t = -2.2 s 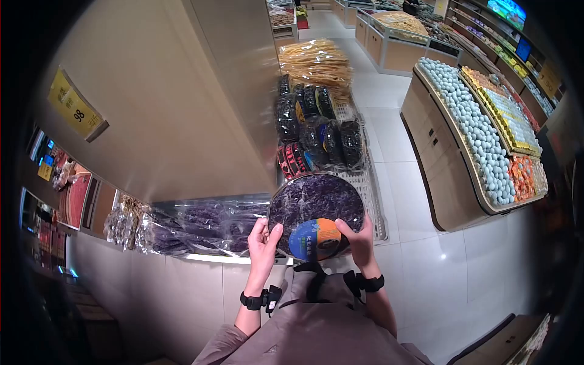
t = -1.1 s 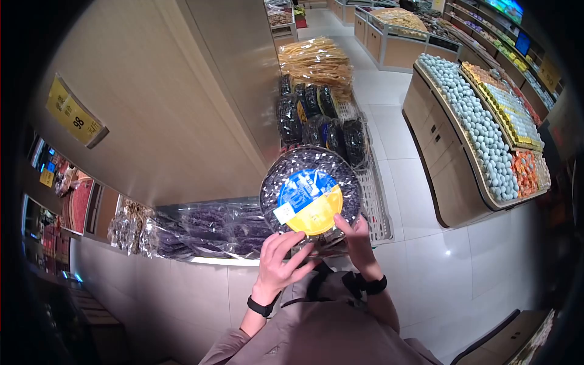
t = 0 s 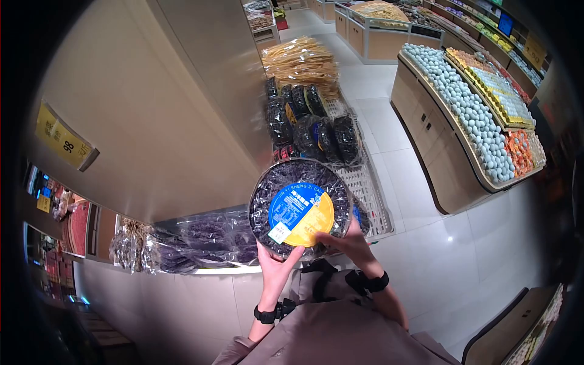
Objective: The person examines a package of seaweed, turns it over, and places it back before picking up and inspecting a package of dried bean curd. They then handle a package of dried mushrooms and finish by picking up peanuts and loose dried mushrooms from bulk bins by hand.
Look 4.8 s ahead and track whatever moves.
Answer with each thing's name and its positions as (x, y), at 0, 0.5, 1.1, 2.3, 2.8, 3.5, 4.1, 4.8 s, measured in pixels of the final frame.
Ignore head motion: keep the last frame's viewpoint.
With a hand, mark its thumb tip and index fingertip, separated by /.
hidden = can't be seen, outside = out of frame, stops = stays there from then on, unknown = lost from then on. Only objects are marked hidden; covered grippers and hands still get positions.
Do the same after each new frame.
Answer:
round seaweed package: (300, 208) (302, 209) (301, 209) (293, 209) (303, 193) (311, 195) (366, 197) (352, 207)
left hand: (302, 247)/(274, 225) (304, 242)/(270, 220) (304, 243)/(269, 219) (295, 238)/(272, 220) (314, 246)/(296, 215) (327, 258)/(309, 217) (299, 238)/(293, 230) (311, 240)/(300, 226)
right hand: (318, 237)/(328, 206) (319, 233)/(330, 202) (322, 231)/(327, 203) (314, 241)/(323, 204) (317, 232)/(325, 204) (319, 241)/(325, 214) (374, 219)/(378, 209) (359, 237)/(360, 231)

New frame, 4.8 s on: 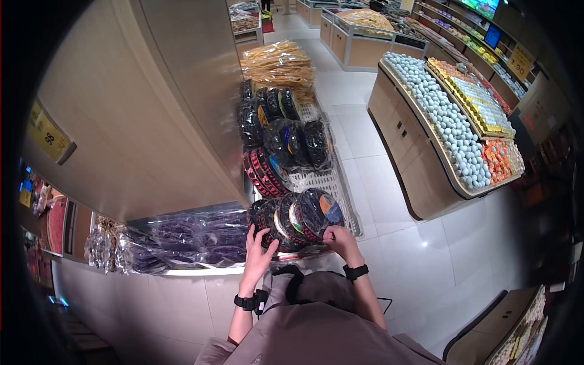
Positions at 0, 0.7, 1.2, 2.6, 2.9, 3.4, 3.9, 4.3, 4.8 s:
round seaweed package: (320, 212) (334, 202) (329, 214) (318, 211) (315, 206) (325, 209) stops
left hand: (277, 243)/(266, 229) (287, 242)/(277, 227) (282, 254)/(267, 222) (261, 238)/(254, 217) (295, 240)/(300, 226) (317, 236)/(319, 224) (367, 229)/(360, 210) (368, 228)/(359, 215) (364, 221)/(356, 211)
right hand: (327, 241)/(328, 236) (341, 228)/(343, 227) (330, 243)/(332, 234) (315, 247)/(319, 236) (312, 249)/(314, 235) (324, 248)/(323, 235) (405, 234)/(405, 224) (424, 238)/(423, 230) (438, 205)/(436, 199)

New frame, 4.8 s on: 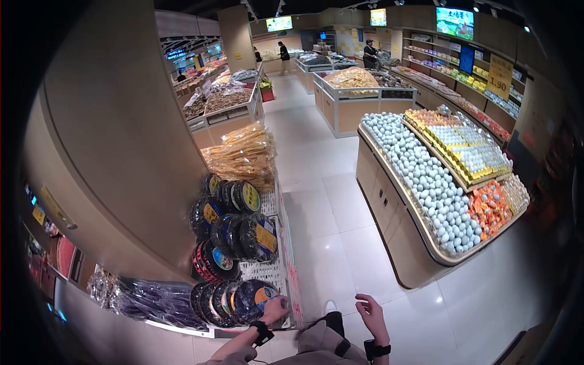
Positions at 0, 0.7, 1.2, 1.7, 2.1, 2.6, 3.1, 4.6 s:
left hand: (291, 311)/(285, 302) (287, 305)/(283, 298) (287, 307)/(283, 299) (278, 281)/(276, 279) (270, 181)/(265, 178) (257, 179)/(244, 175) (261, 134)/(251, 135) (253, 142)/(244, 155)
right hand: (358, 304)/(359, 296) (321, 228)/(320, 224) (294, 212)/(293, 212) (285, 198)/(282, 199) (292, 156)/(290, 157) (293, 150)/(291, 152) (287, 131)/(285, 131) (263, 134)/(258, 136)

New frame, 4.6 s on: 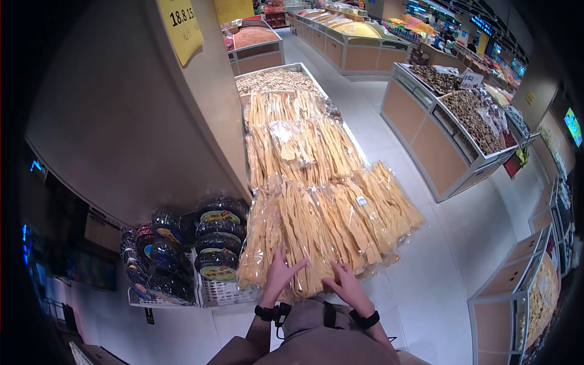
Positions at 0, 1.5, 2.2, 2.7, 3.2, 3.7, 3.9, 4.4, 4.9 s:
clear bag of dried bean curd sticks: (306, 239) (300, 230) (298, 236) (296, 242) (311, 250) (315, 247) (315, 246) (309, 247) (292, 248)
left hand: (305, 262)/(283, 247) (224, 267)/(221, 256) (212, 262)/(218, 254) (199, 266)/(209, 250) (197, 273)/(206, 258) (202, 287)/(204, 264) (207, 288)/(207, 266) (203, 289)/(202, 267) (190, 286)/(195, 269)
right hand: (326, 281)/(332, 264) (402, 249)/(392, 224) (430, 260)/(403, 236) (421, 253)/(399, 235) (424, 248)/(411, 229) (421, 247)/(411, 229) (417, 245)/(411, 226) (406, 234)/(397, 218) (386, 237)/(384, 224)

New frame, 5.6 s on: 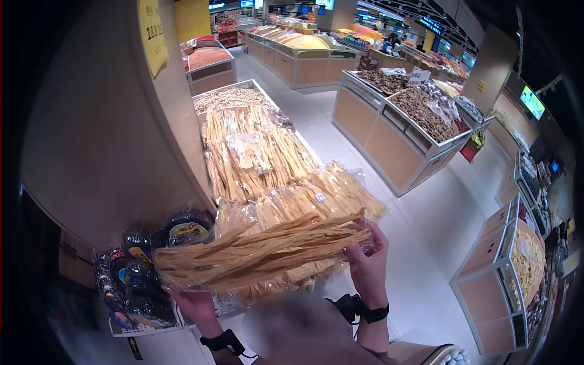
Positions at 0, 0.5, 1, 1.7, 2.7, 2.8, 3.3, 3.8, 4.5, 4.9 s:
clear bag of dried bean curd sticks: (263, 255) (277, 251) (260, 252) (242, 254) (248, 253) (247, 251) (237, 255) (249, 252) (243, 247) (242, 252)
left hand: (163, 285)/(170, 265) (172, 276)/(180, 251) (164, 285)/(167, 252) (157, 286)/(156, 258) (191, 272)/(171, 254) (170, 285)/(164, 258) (190, 286)/(162, 276) (160, 289)/(169, 272) (167, 299)/(170, 277) (175, 301)/(169, 284)
right hand: (348, 241)/(353, 219) (355, 245)/(361, 231) (341, 236)/(348, 222) (325, 228)/(333, 204) (323, 230)/(337, 208) (324, 229)/(338, 206) (315, 226)/(335, 198) (330, 216)/(345, 195) (278, 244)/(279, 214) (279, 245)/(278, 218)

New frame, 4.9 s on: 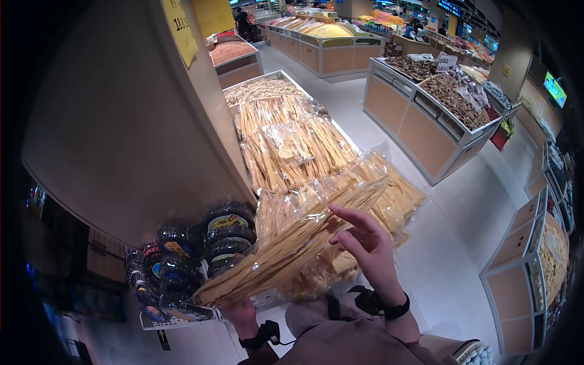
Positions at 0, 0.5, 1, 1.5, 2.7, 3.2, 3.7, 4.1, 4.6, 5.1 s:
clear bag of dried bean curd sticks: (294, 245) (294, 248) (298, 244) (297, 242) (309, 240) (320, 241) (310, 242) (313, 238) (341, 229) (356, 223)
left hand: (218, 296)/(210, 279) (218, 300)/(207, 283) (214, 301)/(208, 280) (205, 296)/(209, 272) (202, 283)/(211, 261) (206, 278)/(214, 259) (203, 280)/(213, 262) (213, 274)/(223, 259) (250, 261)/(263, 257) (265, 256)/(274, 251)
right hand: (339, 237)/(337, 209) (345, 237)/(341, 218) (348, 234)/(343, 222) (357, 226)/(355, 212) (406, 222)/(408, 208) (415, 224)/(423, 205) (401, 222)/(406, 210) (392, 223)/(394, 213) (398, 237)/(406, 207) (407, 241)/(423, 201)

